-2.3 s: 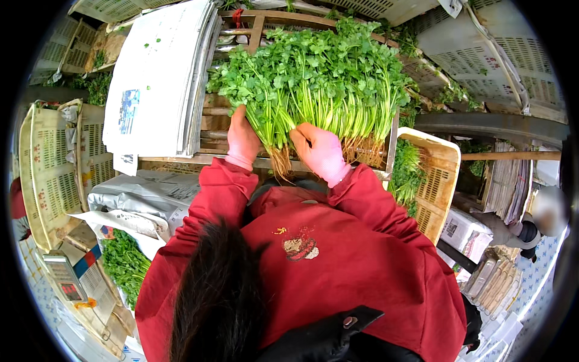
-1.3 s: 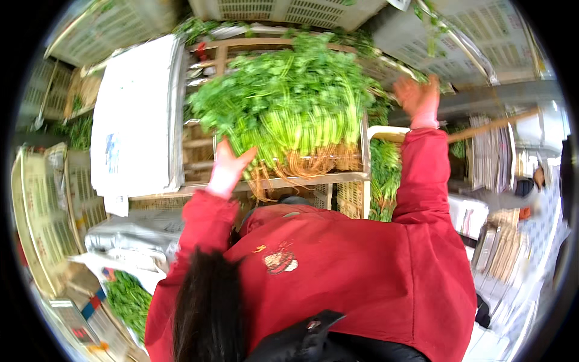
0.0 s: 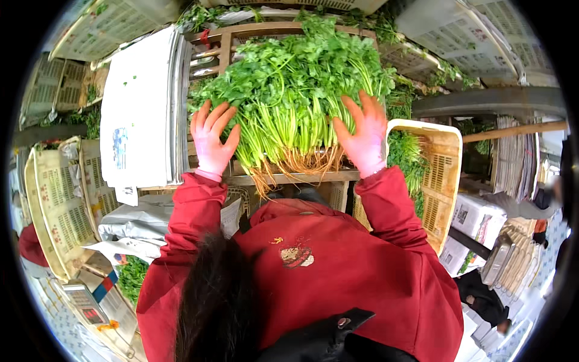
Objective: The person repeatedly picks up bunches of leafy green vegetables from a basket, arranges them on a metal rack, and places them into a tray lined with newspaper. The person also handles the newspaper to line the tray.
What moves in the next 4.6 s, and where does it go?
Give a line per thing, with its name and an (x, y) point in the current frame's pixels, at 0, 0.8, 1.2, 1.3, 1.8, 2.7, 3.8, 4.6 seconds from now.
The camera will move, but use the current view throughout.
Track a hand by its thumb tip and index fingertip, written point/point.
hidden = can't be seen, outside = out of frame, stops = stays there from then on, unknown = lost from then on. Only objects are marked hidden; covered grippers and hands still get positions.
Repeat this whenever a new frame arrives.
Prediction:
bunch of leafy greens with roots: (291, 104) (282, 95) (283, 102) (283, 105) (291, 108) (287, 103) (245, 101) (143, 243)
left hand: (235, 124)/(234, 108) (306, 147)/(318, 133) (258, 98)/(266, 89) (258, 97)/(264, 82) (261, 99)/(268, 84) (240, 137)/(222, 120) (270, 132)/(181, 125) (154, 247)/(152, 254)
right hand: (336, 118)/(342, 97) outside (309, 93)/(308, 75) (309, 100)/(309, 84) (313, 188)/(314, 186) (423, 66)/(441, 59) (275, 94)/(278, 54) (139, 250)/(122, 230)

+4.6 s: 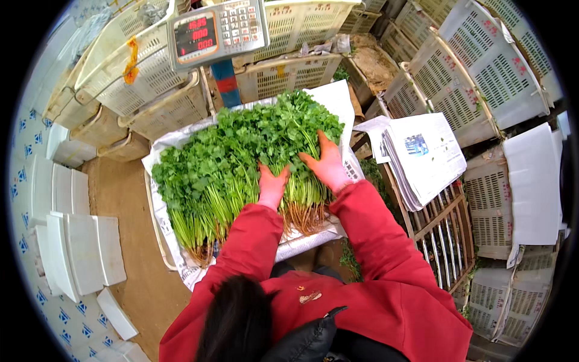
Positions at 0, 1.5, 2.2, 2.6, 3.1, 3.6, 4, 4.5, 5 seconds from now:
bunch of leafy greens with roots: (297, 156) (279, 155) hidden hidden hidden hidden hidden hidden hidden
bunch of leafy greens with roots: hidden (406, 322) (406, 322) (411, 320) (409, 319) (412, 322) (407, 330) (399, 332) outside
left hand: (286, 168)/(257, 160) (272, 116)/(265, 104) (444, 260)/(456, 255) (426, 279)/(437, 271) (427, 261)/(434, 264) (424, 266)/(433, 264) (432, 306)/(445, 310) (390, 331)/(397, 330) (391, 292)/(393, 285)
right hand: (302, 156)/(321, 131) (360, 214)/(372, 204) (407, 327)/(394, 330) (414, 323)/(403, 325) (413, 321)/(404, 322) (406, 328)/(406, 325) (391, 342)/(389, 340) (396, 333)/(394, 334) outside

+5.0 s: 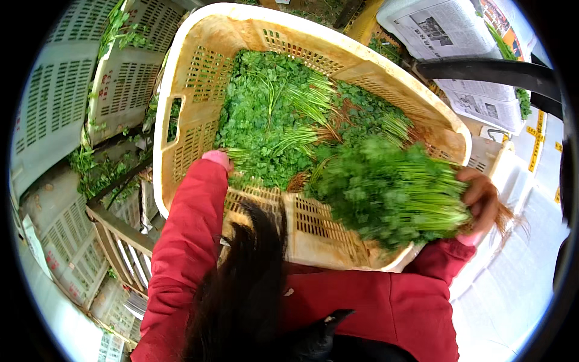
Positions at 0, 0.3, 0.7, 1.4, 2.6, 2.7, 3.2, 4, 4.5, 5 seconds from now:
bunch of leafy greens with roots: (403, 195) (407, 243) (192, 315) (164, 298) (158, 344) (160, 342) (162, 337) (160, 296) (156, 325) (118, 328)
left hand: (232, 164)/(223, 164) (258, 187)/(252, 141) (176, 301)/(165, 270) (150, 289)/(149, 278) (151, 321)/(148, 314) (154, 318)/(149, 312) (154, 317)/(151, 308) (152, 326)/(148, 319) (163, 311)/(133, 309) (186, 347)/(171, 345)
right hand: (490, 195)/(467, 208) (432, 277)/(432, 262) (126, 281)/(145, 290) (126, 249)/(135, 230) (144, 315)/(140, 305) (145, 317)/(139, 305) (145, 315)/(143, 306) (128, 268)/(132, 257) (133, 284)/(136, 276) (85, 291)/(84, 273)

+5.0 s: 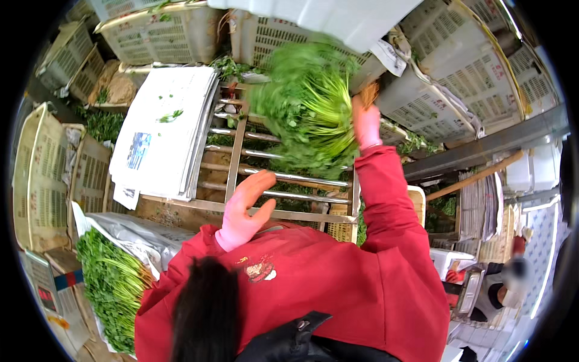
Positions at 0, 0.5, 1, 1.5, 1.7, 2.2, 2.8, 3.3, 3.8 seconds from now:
bunch of leafy greens with roots: (315, 107) (321, 108) (319, 113) (311, 153) (308, 158) (366, 76) (289, 157) (294, 158) (296, 154)
left hand: (271, 204)/(269, 179) (283, 229)/(293, 211) (298, 210)/(306, 199) (313, 140)/(327, 129) (310, 132)/(318, 128) (241, 108)/(250, 109) (262, 192)/(266, 178) (260, 110)/(253, 109) (237, 66)/(233, 67)
right hand: (352, 95)/(353, 101) (364, 85)/(367, 81) (362, 86)/(366, 90) (325, 95)/(327, 101) (319, 102)/(322, 109) (369, 109)/(374, 106) (292, 198)/(292, 190) (290, 199)/(289, 195) (290, 200)/(287, 195)

